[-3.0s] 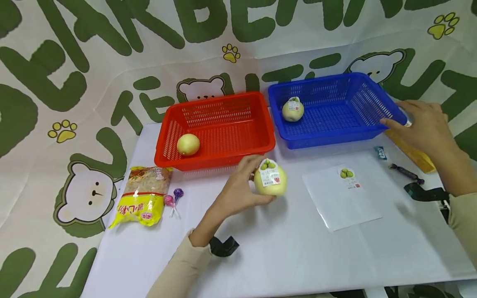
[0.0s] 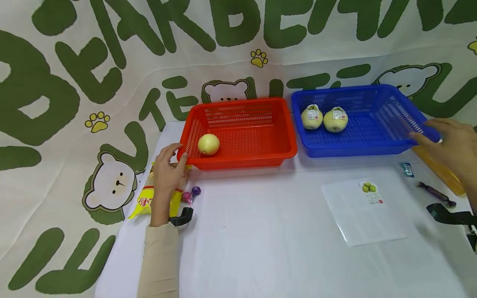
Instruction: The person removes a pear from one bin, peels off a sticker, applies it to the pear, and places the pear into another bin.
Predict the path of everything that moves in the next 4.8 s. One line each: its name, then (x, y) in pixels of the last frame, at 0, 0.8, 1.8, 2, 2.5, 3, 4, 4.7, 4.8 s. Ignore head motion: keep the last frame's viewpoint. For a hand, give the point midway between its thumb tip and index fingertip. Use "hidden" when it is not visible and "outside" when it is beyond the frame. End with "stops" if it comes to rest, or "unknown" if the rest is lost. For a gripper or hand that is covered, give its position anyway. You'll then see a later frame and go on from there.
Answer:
pale yellow pear: (209, 144) (209, 144) (204, 144) (204, 145) (208, 141) (246, 130) (279, 193) (279, 200) (279, 200)
left hand: (178, 148) (177, 151) (178, 151) (177, 151) (178, 151) (178, 151) (178, 150) (262, 172) (298, 188)
right hand: (420, 128) (229, 135) (208, 147) (202, 142) (206, 141) (243, 132) (277, 194) (322, 193) (338, 192)

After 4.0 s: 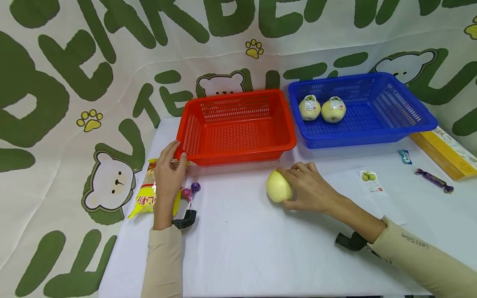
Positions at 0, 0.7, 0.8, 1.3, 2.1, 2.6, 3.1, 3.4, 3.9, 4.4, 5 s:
white fruit label sticker: (371, 181) (371, 181) (371, 181) (372, 181) (359, 179) (296, 179) (278, 183) stops
left hand: (175, 147) (262, 166) (299, 180) (359, 192) (352, 182) (286, 182) (269, 186) (268, 185) (265, 187) (265, 185) (269, 182)
right hand: (277, 188) (323, 185) (338, 183) (374, 176) (367, 172) (301, 177) (283, 183) (283, 185) (282, 187) (279, 182) (276, 180)

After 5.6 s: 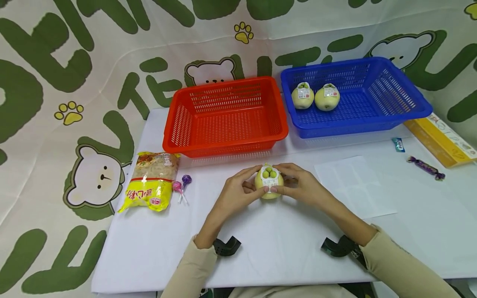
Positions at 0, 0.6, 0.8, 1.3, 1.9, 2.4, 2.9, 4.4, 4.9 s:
pale yellow pear: (269, 183) (269, 182) (269, 182) (271, 185) (271, 183) (271, 184) (271, 184) (316, 131) (351, 84)
white fruit label sticker: (270, 178) (270, 176) (270, 176) (271, 180) (271, 180) (271, 180) (271, 181) (313, 126) (349, 75)
left hand: (261, 179) (264, 177) (263, 179) (265, 174) (263, 169) (263, 167) (264, 166) (311, 130) (350, 78)
right hand: (269, 180) (268, 176) (268, 178) (267, 176) (267, 171) (266, 171) (266, 168) (420, 108) (417, 109)

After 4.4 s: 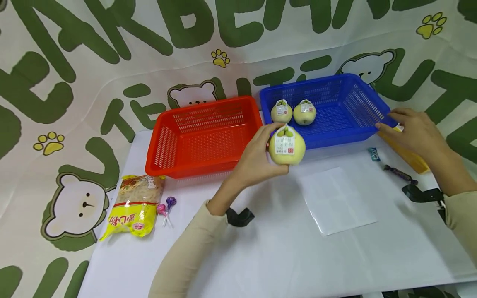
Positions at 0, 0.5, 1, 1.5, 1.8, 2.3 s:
pale yellow pear: (287, 147) (319, 100) (328, 101) (328, 107) (328, 115) (325, 115)
white fruit label sticker: (285, 142) (317, 92) (328, 95) (330, 102) (330, 109) (328, 111)
left hand: (284, 145) (319, 95) (327, 95) (327, 103) (328, 111) (310, 97)

